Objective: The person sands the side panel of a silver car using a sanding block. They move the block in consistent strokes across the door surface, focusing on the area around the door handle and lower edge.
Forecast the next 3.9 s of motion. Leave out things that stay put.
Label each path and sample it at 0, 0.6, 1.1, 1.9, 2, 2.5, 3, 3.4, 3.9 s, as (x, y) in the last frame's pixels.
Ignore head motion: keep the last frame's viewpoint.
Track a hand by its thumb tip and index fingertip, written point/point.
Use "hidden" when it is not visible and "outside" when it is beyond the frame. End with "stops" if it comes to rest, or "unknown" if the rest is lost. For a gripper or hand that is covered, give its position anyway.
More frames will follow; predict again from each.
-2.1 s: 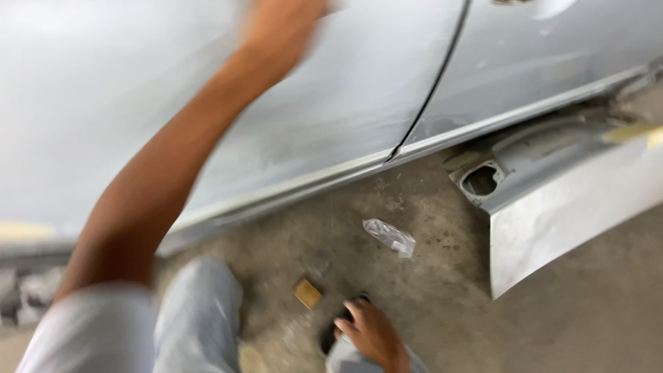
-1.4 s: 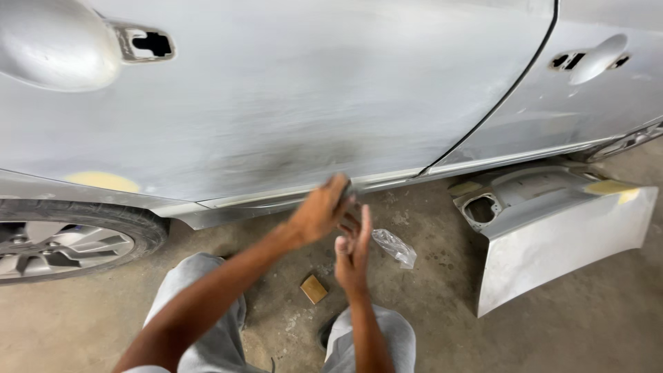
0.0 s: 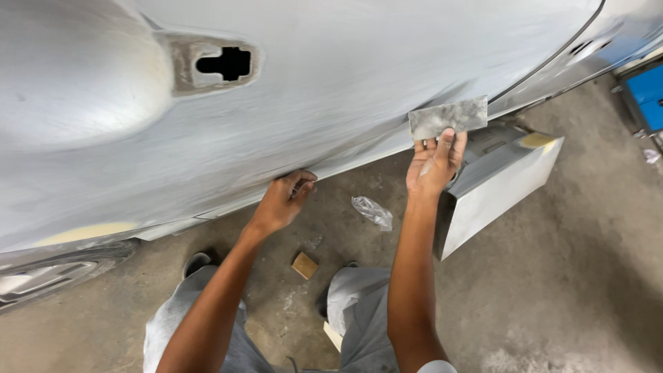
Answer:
flat gray sanding block: (448, 118) (440, 103) (426, 113) (433, 119) (423, 113) (398, 106) (336, 129) (378, 113) (438, 121)
left hand: (311, 186)/(313, 179) (316, 186)/(318, 186) (295, 208)/(296, 195) (291, 244)/(289, 236) (294, 240)/(291, 235) (298, 243)/(295, 234) (297, 240)/(295, 237) (293, 239)/(291, 230) (290, 234)/(286, 224)
right hand: (451, 134)/(456, 122) (431, 122)/(447, 96) (414, 136)/(434, 113) (438, 129)/(443, 113) (402, 140)/(424, 117) (353, 161)/(394, 123) (347, 162)/(388, 124) (339, 161)/(381, 118) (447, 124)/(452, 110)

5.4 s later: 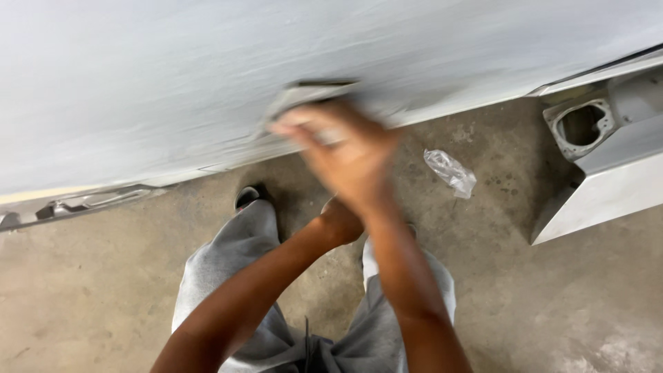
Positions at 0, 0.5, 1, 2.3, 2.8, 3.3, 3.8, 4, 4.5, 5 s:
flat gray sanding block: (302, 102) (330, 100) (389, 86) (334, 51) outside outside outside outside outside outside
left hand: (362, 218)/(361, 214) (352, 225)/(361, 215) (350, 222)/(350, 212) (379, 223)/(382, 215) (378, 228)/(384, 215) (390, 217)/(390, 210) (392, 210)/(392, 206) (386, 210)/(387, 196) (377, 164)/(382, 161) (382, 166)/(385, 160)
right hand: (314, 122)/(315, 121) (339, 100)/(334, 104) (387, 103)/(382, 105) (381, 64)/(384, 67) (419, 14)/(422, 16) outside outside outside outside outside

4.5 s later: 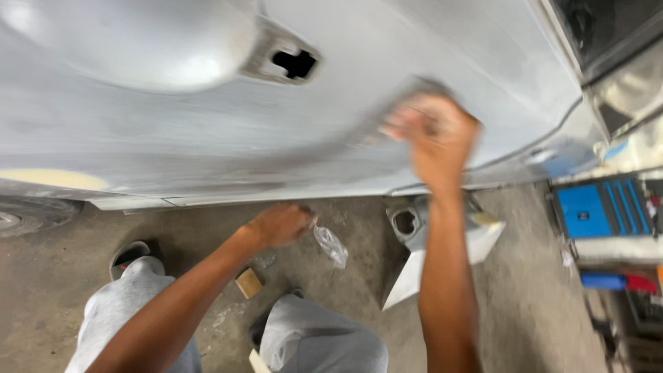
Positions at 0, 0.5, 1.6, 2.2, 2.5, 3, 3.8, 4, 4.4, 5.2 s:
flat gray sanding block: (409, 106) (395, 98) (379, 89) (463, 124) (345, 98) (388, 103) (485, 142) (486, 139) (440, 113) (403, 111)
left hand: (304, 227)/(306, 226) (311, 228)/(313, 224) (321, 237)/(323, 234) (310, 234)/(311, 229) (312, 238)/(316, 234) (314, 240)/(317, 236) (300, 233)/(308, 231) (303, 236)/(313, 232) (300, 241)/(308, 239) (286, 237)/(301, 230)
right hand: (412, 113)/(409, 117) (407, 109)/(404, 112) (405, 106)/(402, 106) (482, 100)/(482, 107) (378, 117)/(379, 116) (411, 113)/(409, 115) (504, 142)/(515, 134) (508, 138)/(530, 122) (381, 173)/(456, 124) (361, 179)/(429, 133)

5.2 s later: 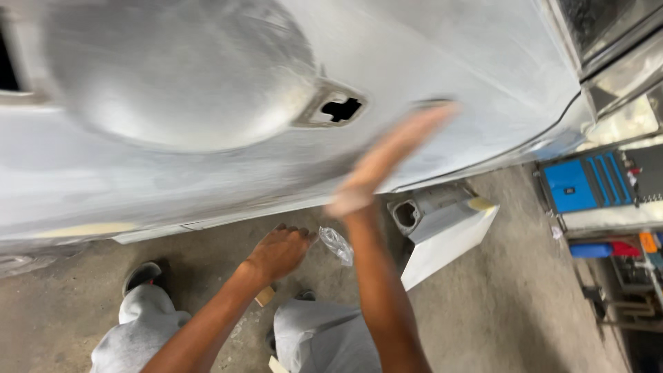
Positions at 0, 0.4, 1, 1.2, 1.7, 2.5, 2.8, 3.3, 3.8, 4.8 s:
flat gray sanding block: (412, 119) (471, 133) (330, 107) (463, 129) (476, 129) (315, 142) (433, 134) (436, 134) (444, 128) (453, 103)
left hand: (298, 246)/(311, 237) (293, 244)/(303, 239) (288, 244)/(299, 234) (281, 242)/(291, 233) (281, 240)/(288, 231) (294, 234)/(296, 231) (286, 232)/(289, 228) (290, 235)/(294, 231) (287, 235)/(295, 229) (288, 236)/(298, 224)
right hand: (375, 189)/(438, 139) (465, 164)/(496, 128) (313, 196)/(380, 128) (447, 154)/(504, 115) (477, 141)/(513, 112) (289, 188)/(353, 146) (458, 145)/(469, 123) (450, 154)/(464, 117) (440, 154)/(467, 117) (408, 161)/(457, 112)

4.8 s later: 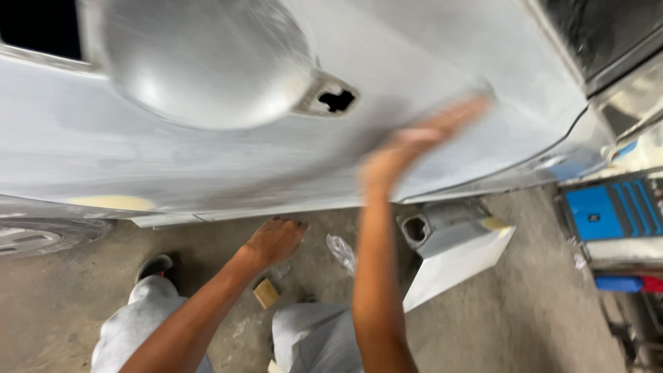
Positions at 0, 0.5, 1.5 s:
flat gray sanding block: (454, 109) (420, 97) (328, 100)
left hand: (295, 236)/(306, 225) (300, 238)/(309, 230) (307, 248)/(312, 243)
right hand: (409, 162)/(459, 118) (407, 152)/(454, 127) (338, 176)/(398, 120)

